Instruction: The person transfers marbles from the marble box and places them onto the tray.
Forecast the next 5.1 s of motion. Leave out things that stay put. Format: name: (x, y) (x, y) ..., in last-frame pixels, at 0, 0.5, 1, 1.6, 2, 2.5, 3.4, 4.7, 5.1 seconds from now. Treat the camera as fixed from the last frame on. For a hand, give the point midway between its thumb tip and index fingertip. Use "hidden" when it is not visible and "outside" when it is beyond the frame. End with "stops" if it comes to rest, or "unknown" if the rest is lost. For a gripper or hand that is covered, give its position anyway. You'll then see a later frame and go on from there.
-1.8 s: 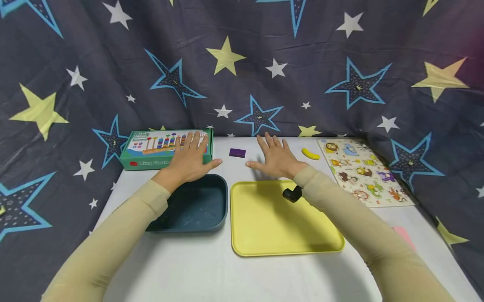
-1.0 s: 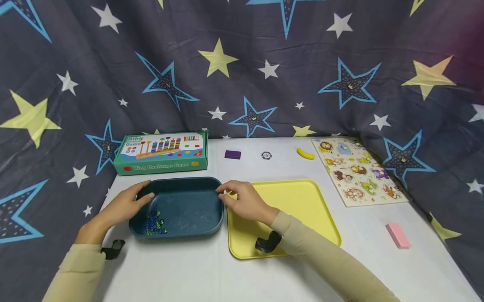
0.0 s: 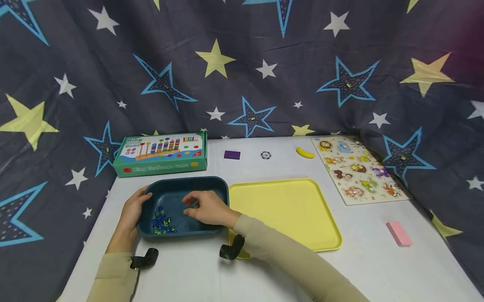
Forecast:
dark green glass marble: hidden hidden hidden hidden hidden hidden (235, 189) (232, 197) (256, 206)
right hand: (189, 209) (173, 224) (169, 233) (176, 233) (180, 232) (195, 214) (241, 191) (241, 192) (234, 184)

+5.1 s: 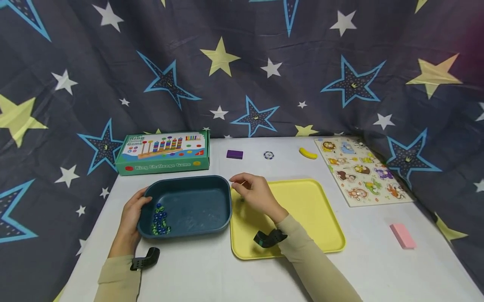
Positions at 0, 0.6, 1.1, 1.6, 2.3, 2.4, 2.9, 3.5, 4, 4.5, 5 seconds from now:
dark green glass marble: (265, 202) (325, 212) stops
green glass marble: hidden hidden hidden hidden hidden hidden hidden (249, 173) (242, 184) (238, 192) (239, 193)
right hand: (237, 184) (181, 217) (168, 227) (171, 236) (178, 219) (181, 217) (210, 190) (254, 173) (247, 185) (244, 192) (246, 190)

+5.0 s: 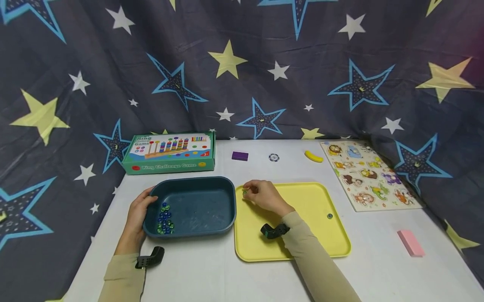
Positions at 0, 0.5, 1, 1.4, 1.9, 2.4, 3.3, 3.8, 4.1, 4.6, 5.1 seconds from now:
green glass marble: (245, 195) (272, 204) (316, 220) stops
green glass marble: hidden hidden hidden hidden hidden hidden hidden (209, 199) (224, 186) (244, 186) (249, 191)
right hand: (250, 192) (238, 186) (205, 201) (186, 221) (178, 230) (175, 235) (185, 222) (212, 203) (229, 189) (249, 187) (257, 191)

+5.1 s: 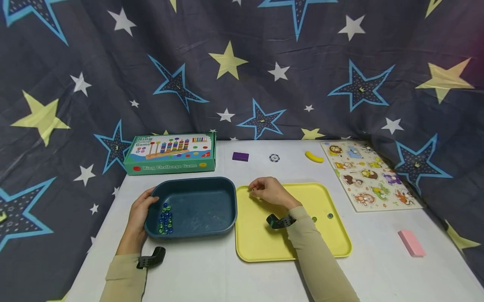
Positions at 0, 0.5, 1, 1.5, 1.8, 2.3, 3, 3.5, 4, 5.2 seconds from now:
green glass marble: (250, 191) (250, 195) (252, 194) (301, 210) (335, 220) stops
right hand: (257, 192) (256, 196) (256, 188) (232, 186) (212, 195) (185, 222) (176, 231) (177, 235) (179, 231) (236, 190)

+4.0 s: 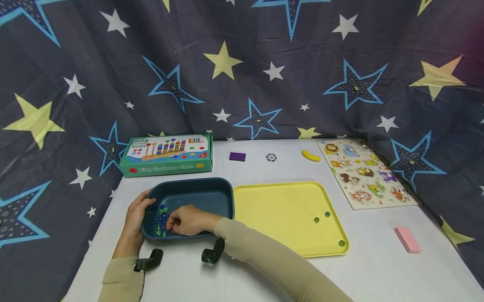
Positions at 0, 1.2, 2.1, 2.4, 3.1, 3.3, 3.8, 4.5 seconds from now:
blue glass marble: hidden (225, 188) (252, 189) (252, 191) (249, 196) (255, 198) (277, 207) (339, 233)
right hand: (176, 232) (233, 190) (260, 189) (259, 191) (256, 195) (257, 192) (225, 194) (182, 229)

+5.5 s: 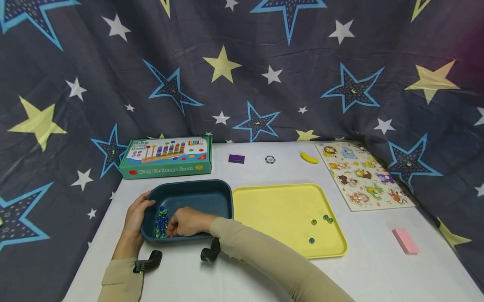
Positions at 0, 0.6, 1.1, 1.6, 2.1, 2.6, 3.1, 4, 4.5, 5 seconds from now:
blue glass marble: hidden hidden hidden (203, 204) (235, 188) (248, 193) (243, 199) (256, 205) (267, 210) (267, 210)
right hand: (175, 237) (174, 237) (184, 227) (209, 207) (240, 190) (255, 194) (251, 200) (230, 193) (189, 214) (175, 228)

